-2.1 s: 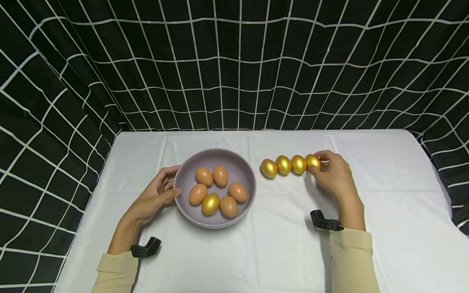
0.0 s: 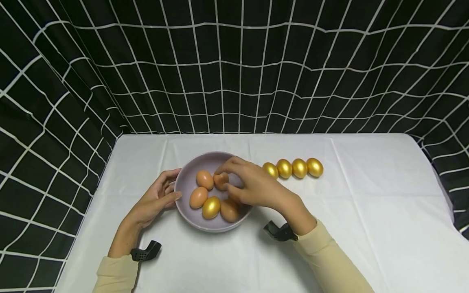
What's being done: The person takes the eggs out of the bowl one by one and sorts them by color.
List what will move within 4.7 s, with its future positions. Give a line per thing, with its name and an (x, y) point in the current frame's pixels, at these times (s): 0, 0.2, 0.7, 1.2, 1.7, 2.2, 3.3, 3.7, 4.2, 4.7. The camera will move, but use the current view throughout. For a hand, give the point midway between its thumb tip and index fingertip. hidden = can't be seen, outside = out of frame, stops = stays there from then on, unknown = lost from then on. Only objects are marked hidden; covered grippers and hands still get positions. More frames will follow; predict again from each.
golden egg: (211, 208) (211, 208) (210, 211) (208, 211) (206, 212) (205, 201) (232, 175) (253, 167) (274, 156) (296, 150)
right hand: (233, 178) (226, 189) (227, 206) (223, 204) (218, 208) (219, 202) (242, 174) (261, 165) (281, 155) (300, 149)

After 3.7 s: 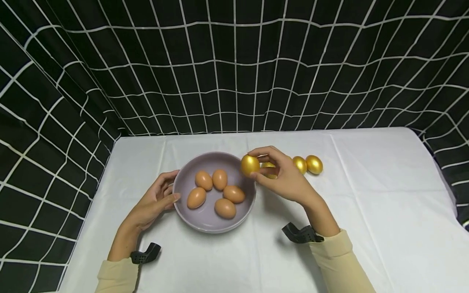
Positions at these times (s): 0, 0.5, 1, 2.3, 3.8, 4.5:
golden egg: (251, 166) (272, 154) (294, 149) (333, 155) (328, 163) (330, 163)
right hand: (259, 165) (279, 154) (298, 147) (334, 150) (328, 158) (325, 149)

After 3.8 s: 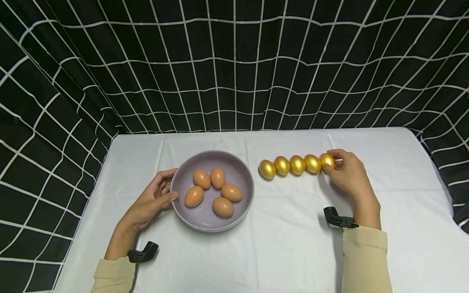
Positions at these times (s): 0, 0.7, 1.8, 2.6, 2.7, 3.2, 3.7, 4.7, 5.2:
brown egg: (232, 193) (232, 193) (232, 193) (232, 193) (232, 193) (229, 194) (227, 194) (224, 193) (228, 180)
right hand: (327, 158) (324, 149) (270, 157) (244, 173) (240, 179) (238, 191) (232, 192) (234, 192) (237, 180)

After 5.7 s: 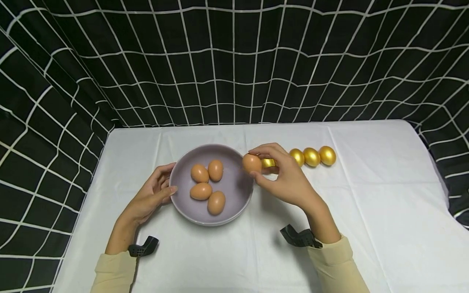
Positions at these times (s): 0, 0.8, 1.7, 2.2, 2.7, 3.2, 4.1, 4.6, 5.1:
brown egg: (252, 164) (270, 175) (271, 183) (271, 183) (267, 184) stops
right hand: (260, 163) (277, 172) (277, 177) (276, 177) (275, 177) (275, 174) (244, 173) (227, 195) (225, 202)

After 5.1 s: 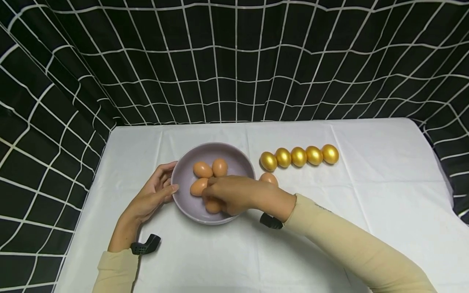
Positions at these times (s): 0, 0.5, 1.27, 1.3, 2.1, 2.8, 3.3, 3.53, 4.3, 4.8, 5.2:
brown egg: (214, 204) (214, 203) (219, 189) (220, 188) (243, 171) (270, 163) (281, 165) (285, 169) (284, 178) stops
right hand: (227, 201) (226, 201) (228, 187) (228, 185) (251, 169) (277, 160) (285, 161) (289, 165) (288, 173) stops

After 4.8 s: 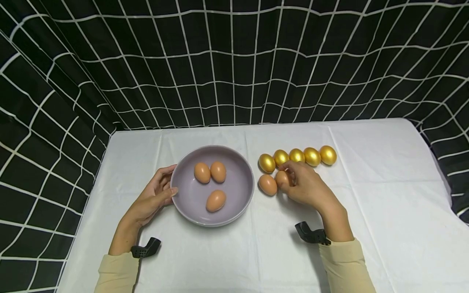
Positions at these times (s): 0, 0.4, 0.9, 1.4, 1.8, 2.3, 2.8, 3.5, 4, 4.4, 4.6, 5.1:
brown egg: (215, 201) (215, 201) (215, 201) (215, 201) (215, 201) (215, 201) (206, 201) (210, 199) (211, 199) (213, 195) (215, 189) (226, 180)
right hand: (286, 175) (287, 174) (290, 166) (281, 164) (255, 171) (226, 197) (225, 201) (223, 197) (226, 197) (227, 192) (229, 185) (240, 177)

